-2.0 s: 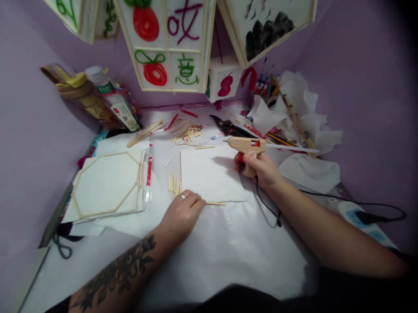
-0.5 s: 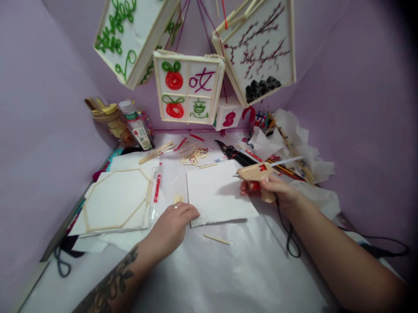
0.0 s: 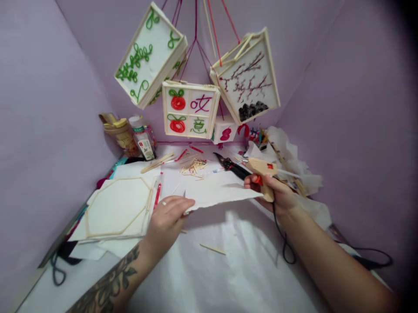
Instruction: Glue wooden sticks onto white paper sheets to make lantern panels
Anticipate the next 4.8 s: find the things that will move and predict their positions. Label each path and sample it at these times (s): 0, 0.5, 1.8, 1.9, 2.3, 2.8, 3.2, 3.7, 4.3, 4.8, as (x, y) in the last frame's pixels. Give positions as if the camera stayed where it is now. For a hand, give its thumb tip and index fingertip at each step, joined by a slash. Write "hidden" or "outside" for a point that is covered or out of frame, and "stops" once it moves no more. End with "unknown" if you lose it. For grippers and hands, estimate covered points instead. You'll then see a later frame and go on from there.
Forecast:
beige hot glue gun: (263, 169) (317, 149) (262, 193) (262, 192) (261, 188) (264, 187) (275, 190) (268, 196) (272, 194) (270, 192)
rectangular white paper panel with stick frame: (221, 191) (230, 176) (234, 176) (233, 175) (229, 179) (227, 180) (229, 183) stops
left hand: (186, 209)/(197, 203) (199, 164)/(199, 162) (219, 187)/(219, 180) (218, 187)/(218, 180) (216, 185)/(215, 180) (214, 184)/(211, 180) (217, 189)/(217, 181) (219, 190)/(221, 183) (219, 190)/(220, 182) (216, 187)/(216, 181)
right hand: (265, 175)/(255, 180) (303, 157)/(292, 158) (248, 204)/(250, 206) (248, 203)/(247, 203) (248, 198)/(245, 204) (252, 196)/(255, 202) (259, 201)/(255, 197) (252, 208)/(253, 205) (254, 206)/(251, 196) (253, 203)/(248, 196)

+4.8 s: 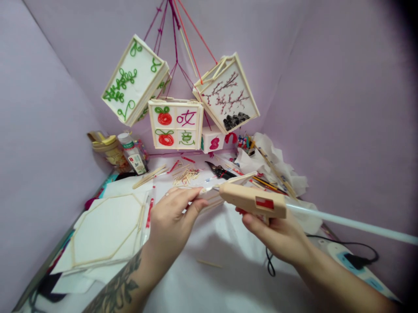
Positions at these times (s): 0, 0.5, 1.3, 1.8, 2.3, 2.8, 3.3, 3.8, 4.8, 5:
right hand: (240, 214)/(235, 206) (238, 215)/(234, 210) (237, 214)/(235, 211) (240, 210)/(235, 206) (238, 210)/(233, 207) (237, 211)/(234, 209) (236, 212)/(234, 209) (237, 210)/(234, 212) (238, 206)/(244, 219) (239, 206)/(244, 217)

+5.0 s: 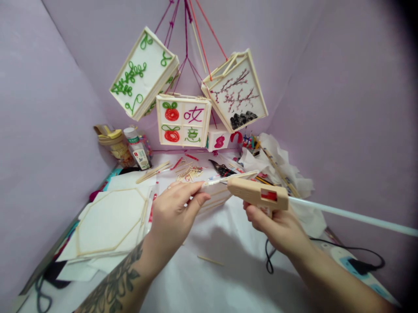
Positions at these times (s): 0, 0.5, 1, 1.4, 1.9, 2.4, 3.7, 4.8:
right hand: (245, 205)/(249, 216) (245, 203)/(252, 215) (246, 200)/(252, 210) (243, 204)/(250, 211) (244, 207)/(242, 208) (245, 208)/(244, 211) (244, 207)/(245, 213) (243, 205)/(240, 206)

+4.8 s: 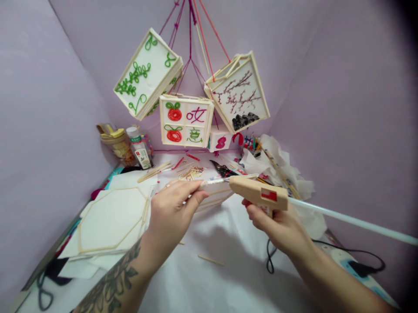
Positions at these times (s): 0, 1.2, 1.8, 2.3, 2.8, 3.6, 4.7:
beige hot glue gun: (260, 192) (259, 191) (259, 188) (255, 192) (258, 191) (260, 189) (261, 183)
left hand: (205, 192)/(204, 188) (204, 190)/(203, 186) (203, 191)/(202, 187) (203, 188)/(201, 183) (201, 188)/(200, 183) (203, 190)/(201, 185) (199, 187)/(196, 183)
right hand: (244, 205)/(241, 206) (245, 202)/(242, 204) (246, 200)/(242, 201) (242, 203)/(238, 202) (243, 203)/(241, 204) (246, 200)/(249, 207) (247, 194)/(253, 203)

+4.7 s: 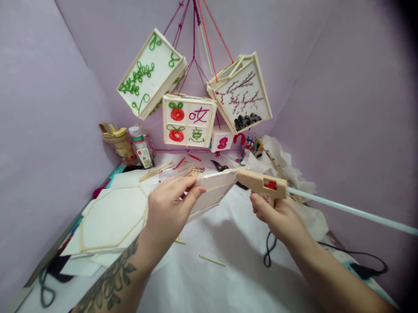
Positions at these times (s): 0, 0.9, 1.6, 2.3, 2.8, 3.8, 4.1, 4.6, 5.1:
right hand: (250, 194)/(255, 203) (250, 195)/(253, 202) (253, 200)/(250, 197) stops

